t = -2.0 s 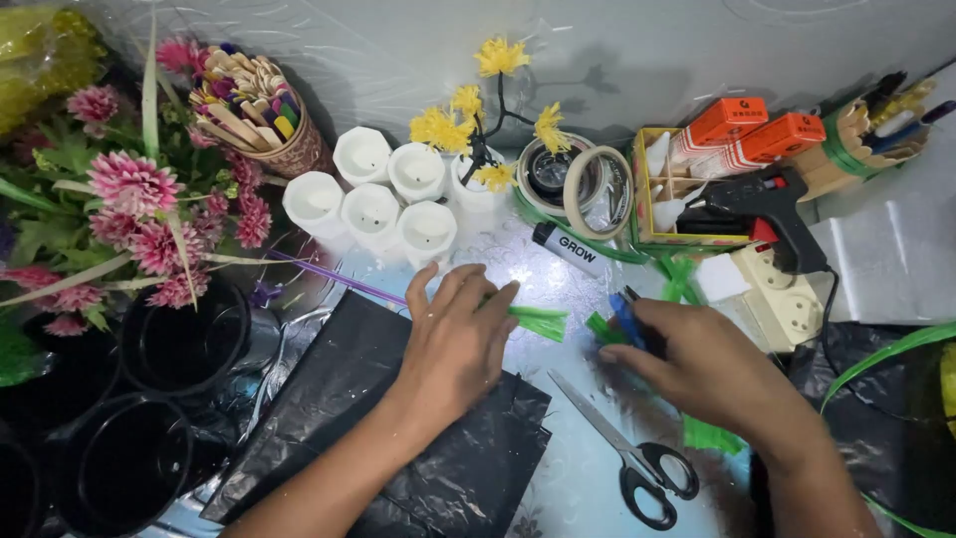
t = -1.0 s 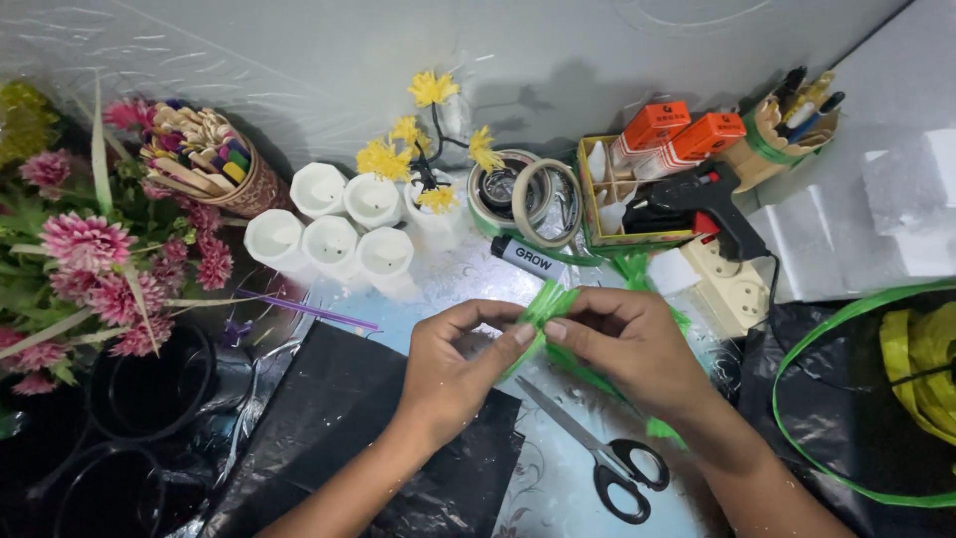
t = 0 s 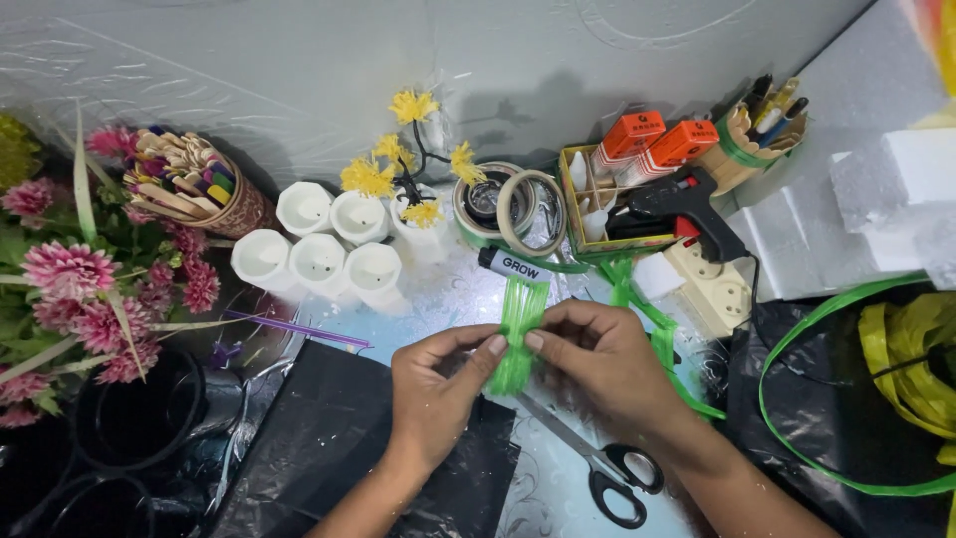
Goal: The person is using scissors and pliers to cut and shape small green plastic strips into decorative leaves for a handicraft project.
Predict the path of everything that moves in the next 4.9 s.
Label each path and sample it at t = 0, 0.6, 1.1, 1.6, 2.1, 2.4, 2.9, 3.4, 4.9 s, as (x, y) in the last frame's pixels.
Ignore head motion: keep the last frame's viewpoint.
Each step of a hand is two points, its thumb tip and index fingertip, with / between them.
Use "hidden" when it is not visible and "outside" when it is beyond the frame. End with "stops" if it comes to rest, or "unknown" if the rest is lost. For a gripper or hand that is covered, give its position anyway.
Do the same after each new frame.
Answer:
small bundle of green plastic strips: (517, 338) (519, 338) (511, 337) (494, 326) (466, 309) (469, 307) (476, 308) (508, 324) (500, 360)
thin metal wire: hidden hidden hidden hidden (592, 299) (597, 302) (606, 309) (518, 346) hidden
pile of loose green plastic ribbon: (662, 342) (662, 342) (662, 342) (662, 342) (642, 372) (636, 375) (640, 355) stops
left hand: (500, 344)/(500, 332) (497, 340)/(501, 331) (501, 343)/(501, 333) (498, 336)/(489, 329) (471, 320)/(464, 312) (473, 320)/(468, 315) (473, 323)/(472, 305) (494, 338)/(502, 314) (484, 329)/(515, 351)
right hand: (525, 339)/(531, 342) (525, 335)/(531, 341) (519, 337)/(522, 336) (534, 344)/(520, 331) (643, 343)/(644, 342) (638, 341)/(649, 348) (608, 326)/(594, 308) (518, 349)/(513, 347) (513, 354)/(503, 333)

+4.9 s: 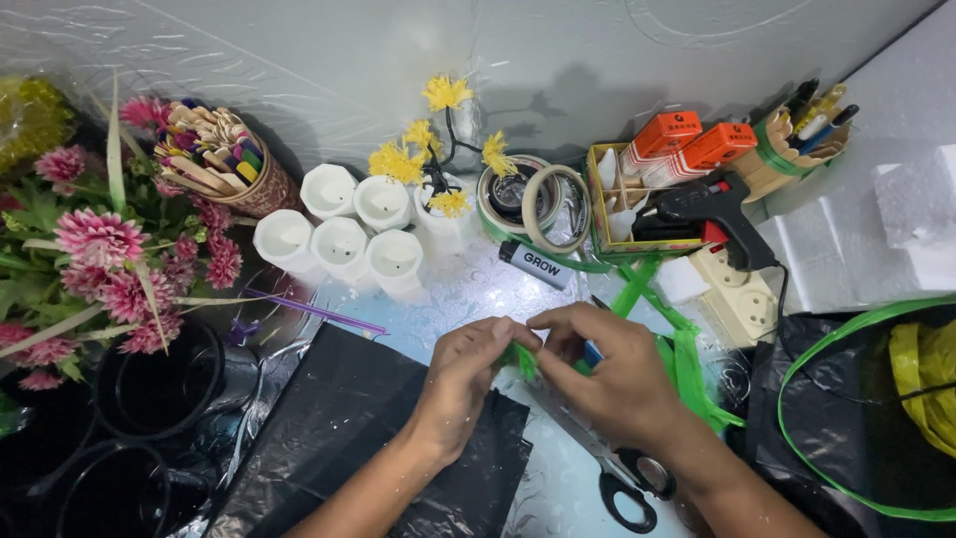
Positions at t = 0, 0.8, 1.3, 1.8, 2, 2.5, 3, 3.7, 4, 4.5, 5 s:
small bundle of green plastic strips: (521, 356) (513, 349) (517, 337) (522, 352) (521, 351) (548, 324) (536, 342) (522, 359) (518, 351) (514, 352) (516, 362)
left hand: (508, 324)/(538, 348) (529, 343)/(539, 322) (528, 339)/(534, 347) (517, 366)/(525, 356) (460, 306)/(518, 326) (527, 334)/(545, 331) (513, 335)/(527, 325) (533, 348)/(546, 337) (530, 358)/(545, 340) (525, 352)/(545, 329) (523, 346)/(542, 322)

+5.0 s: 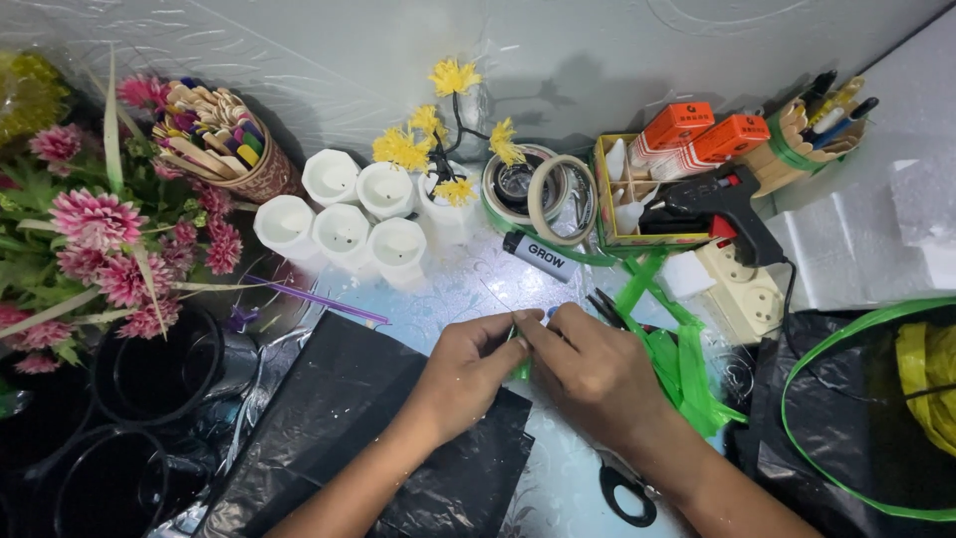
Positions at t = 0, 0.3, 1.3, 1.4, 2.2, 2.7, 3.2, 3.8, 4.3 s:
small bundle of green plastic strips: (521, 356) (522, 352) (526, 359) (528, 358) (517, 336) (483, 312) (504, 309) (530, 343) (522, 346)
left hand: (528, 339)/(548, 315) (530, 331)/(529, 364) (542, 336)/(554, 313) (539, 338)/(546, 312) (527, 326)/(543, 321) (486, 295)/(510, 285) (514, 315)/(537, 301) (529, 359)/(533, 272) (527, 353)/(528, 273)
right hand: (540, 332)/(520, 313) (539, 329)/(523, 308) (541, 334)/(524, 310) (542, 332)/(521, 306) (542, 330)/(534, 292) (591, 308)/(581, 284) (577, 311)/(572, 292) (537, 356)/(526, 317) (537, 345)/(523, 324)

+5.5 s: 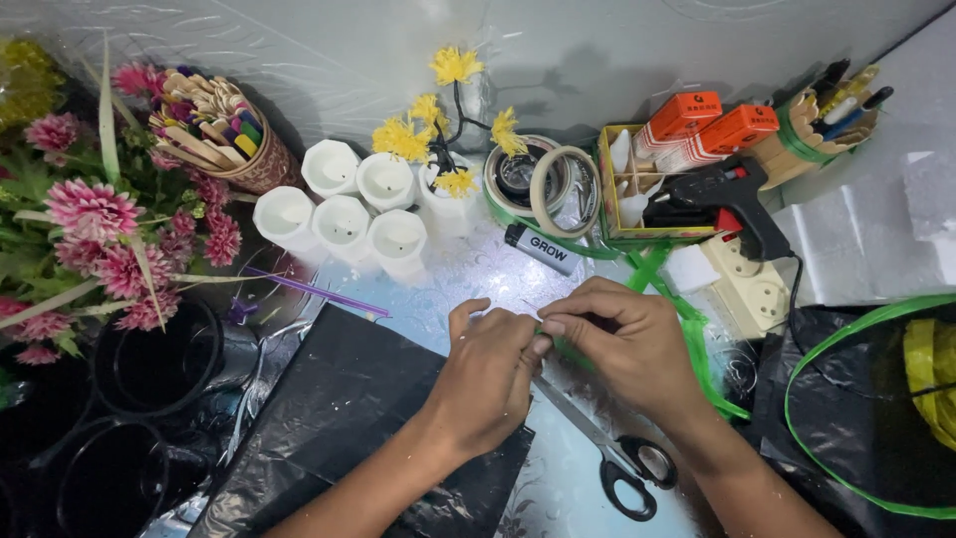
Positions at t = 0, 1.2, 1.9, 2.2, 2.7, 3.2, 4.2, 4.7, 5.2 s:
small bundle of green plastic strips: (542, 341) (543, 337) (519, 293) (497, 275) (485, 269) (518, 293) (540, 311) (542, 326) (544, 334)
thin metal wire: (533, 315) (534, 315) hidden hidden hidden (501, 358) (530, 347) (530, 346) (526, 321)
left hand: (537, 340)/(531, 365) (541, 340)/(547, 367) (502, 299)/(521, 343) (478, 283)/(503, 326) (468, 277)/(494, 317) (500, 296)/(520, 342) (518, 311)/(532, 356) (523, 322)/(522, 367) (525, 332)/(520, 375)
right hand: (546, 320)/(541, 315) (553, 323)/(545, 317) (593, 279)/(581, 263) (620, 305)/(617, 296) (586, 335)/(583, 326) (568, 319)/(567, 313) (540, 346)/(524, 294) (536, 367)/(526, 278) (550, 364)/(532, 276)

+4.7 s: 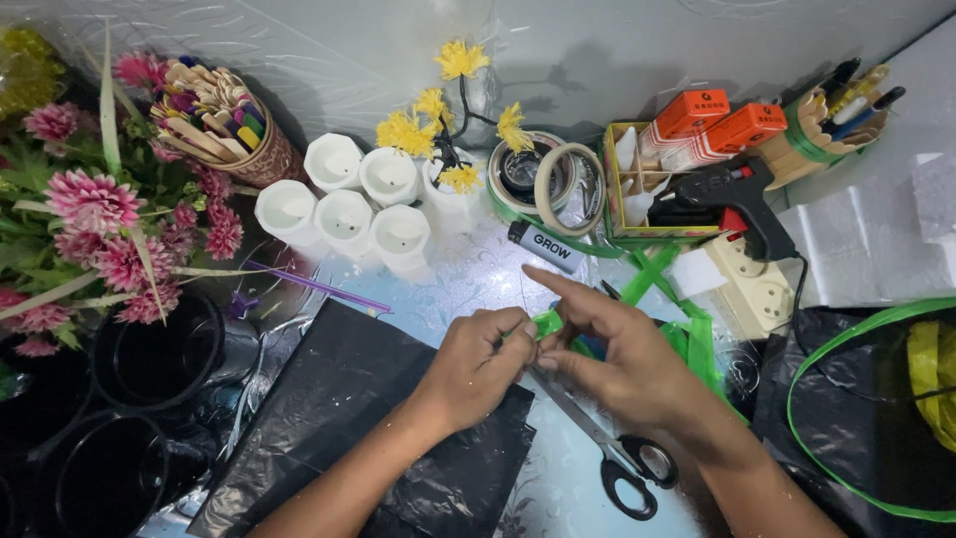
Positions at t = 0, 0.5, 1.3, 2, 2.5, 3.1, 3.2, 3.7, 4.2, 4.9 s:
small bundle of green plastic strips: (545, 324) (548, 332) (552, 338) (545, 329) (534, 318) (532, 324) (530, 324) (518, 348) (525, 310) (514, 304)
thin metal wire: (533, 344) (530, 318) (535, 329) (536, 356) (531, 350) (537, 346) (536, 346) (536, 343) (536, 340) hidden
left hand: (527, 320)/(525, 364) (528, 330)/(522, 372) (531, 335)/(526, 376) (532, 334)/(519, 375) (523, 323)/(516, 366) (524, 331)/(487, 359) (523, 329)/(489, 363) (526, 346)/(502, 374) (519, 318)/(508, 363) (505, 311)/(498, 354)
right hand: (539, 365)/(530, 276) (553, 362)/(536, 274) (548, 371)/(532, 278) (551, 374)/(542, 293) (540, 359)/(539, 364) (549, 360)/(552, 365) (546, 354)/(552, 358) (550, 353)/(513, 301) (557, 347)/(549, 345) (533, 353)/(538, 305)

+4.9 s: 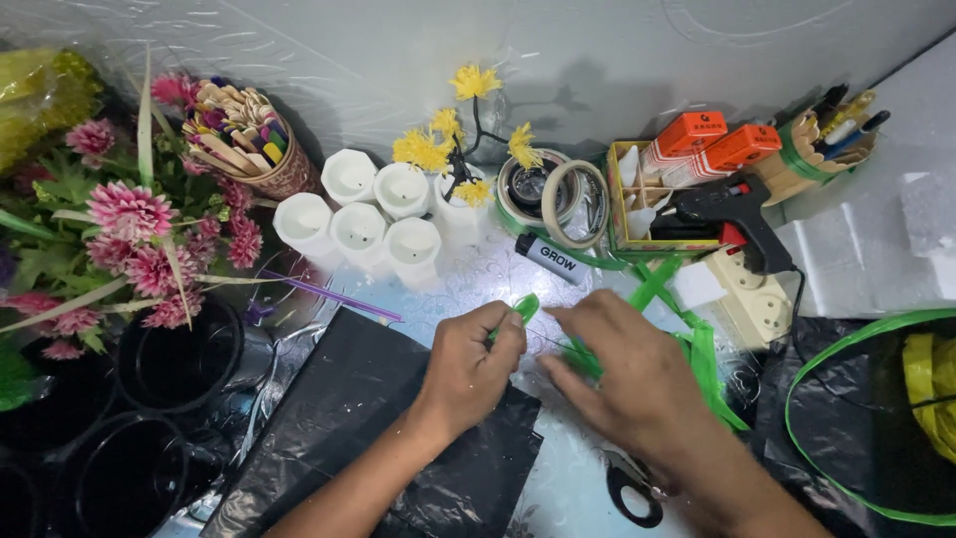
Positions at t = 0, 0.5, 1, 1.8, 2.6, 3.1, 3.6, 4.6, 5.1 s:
small bundle of green plastic strips: (523, 311) (525, 328) (512, 330) (515, 331) (524, 325) (528, 337) (533, 321) (543, 326) (557, 311)
left hand: (514, 317)/(507, 360) (526, 333)/(527, 362) (510, 328)/(492, 362) (512, 328)/(516, 368) (513, 327)/(513, 369) (528, 333)/(518, 373) (528, 327)/(517, 362) (532, 350)/(527, 339) (567, 346)/(554, 338)
right hand: (542, 358)/(546, 311) (558, 323)/(515, 283) (539, 314)/(538, 319) (530, 325)/(540, 336) (570, 336)/(541, 331) (559, 348)/(546, 338) (545, 334)/(541, 331) (554, 331)/(539, 313) (566, 325)/(560, 300)

